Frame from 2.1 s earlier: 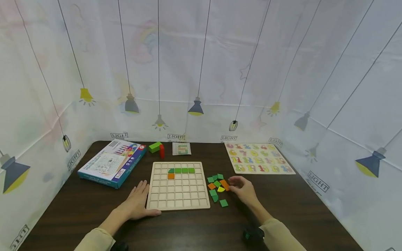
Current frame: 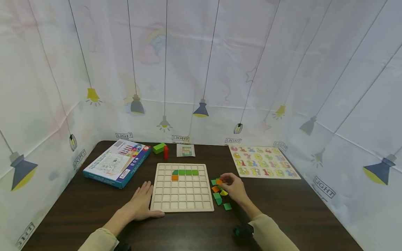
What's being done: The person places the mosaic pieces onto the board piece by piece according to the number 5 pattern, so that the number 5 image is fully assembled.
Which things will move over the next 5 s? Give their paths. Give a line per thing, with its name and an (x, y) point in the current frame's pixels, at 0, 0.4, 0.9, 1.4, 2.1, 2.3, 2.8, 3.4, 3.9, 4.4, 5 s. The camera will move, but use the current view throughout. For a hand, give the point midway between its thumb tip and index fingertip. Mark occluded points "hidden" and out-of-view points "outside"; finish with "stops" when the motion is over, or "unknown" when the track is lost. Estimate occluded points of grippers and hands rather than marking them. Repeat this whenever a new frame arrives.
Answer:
orange square tile: (219, 182) (209, 179) (197, 177) (187, 177) (175, 183) stops
right hand: (226, 179) (216, 176) (205, 174) (195, 174) (183, 179) (183, 179) (184, 179) (202, 175) (223, 173) (234, 176) (234, 179)

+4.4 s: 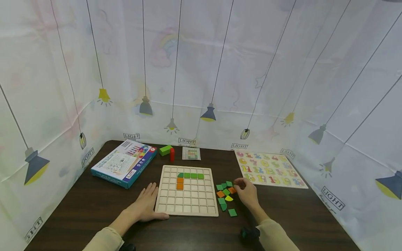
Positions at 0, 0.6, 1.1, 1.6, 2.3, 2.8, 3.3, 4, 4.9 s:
orange square tile: (232, 190) (232, 190) (231, 190) (230, 189) (213, 184) (197, 184) (189, 185) stops
right hand: (240, 181) (240, 185) (238, 187) (238, 186) (221, 180) (205, 181) (197, 181) (196, 182) (216, 182)

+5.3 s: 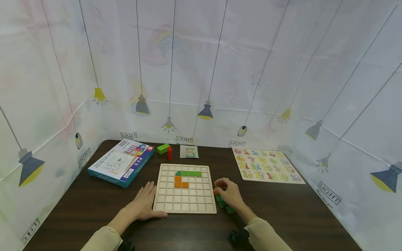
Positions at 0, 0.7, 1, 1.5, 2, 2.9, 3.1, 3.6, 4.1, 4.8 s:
orange square tile: (216, 192) (216, 192) (216, 190) (216, 189) (214, 186) (196, 184) (193, 185) stops
right hand: (222, 183) (224, 186) (223, 187) (223, 186) (221, 182) (203, 179) (201, 180) (201, 180) (200, 180) (218, 181)

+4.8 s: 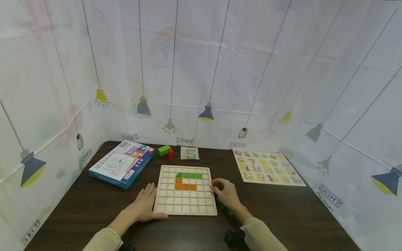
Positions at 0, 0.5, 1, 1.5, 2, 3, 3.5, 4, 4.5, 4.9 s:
yellow quarter-circle tile: (228, 199) (228, 199) (226, 198) (227, 198) (229, 198) (227, 194) (216, 188) (206, 186) (200, 185) (200, 187)
right hand: (218, 183) (230, 188) (234, 192) (232, 194) (232, 194) (233, 191) (222, 185) (212, 182) (206, 181) (206, 182)

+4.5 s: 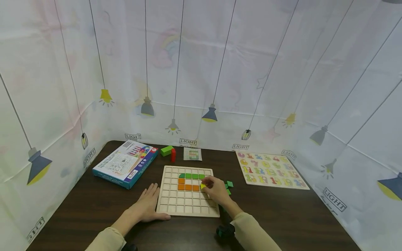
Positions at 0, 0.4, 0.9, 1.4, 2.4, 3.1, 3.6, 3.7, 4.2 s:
green square tile: (230, 184) (230, 184) (230, 184) (230, 184) (230, 183) (230, 184) (223, 183) (221, 183) (210, 187)
right hand: (209, 182) (208, 183) (209, 184) (220, 178) (237, 180) (236, 181) (230, 180) (227, 180) (218, 184)

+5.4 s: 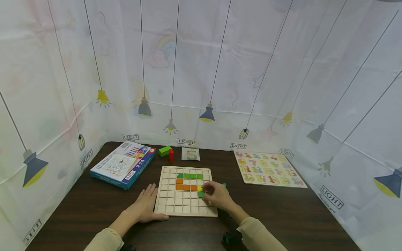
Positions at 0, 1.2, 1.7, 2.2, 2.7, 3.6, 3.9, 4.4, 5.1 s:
green square tile: (232, 212) (232, 212) (232, 212) (232, 212) (231, 212) (231, 203) (227, 198) (216, 197) (203, 200)
right hand: (209, 190) (224, 183) (235, 194) (237, 204) (237, 207) (238, 199) (234, 195) (223, 193) (210, 196)

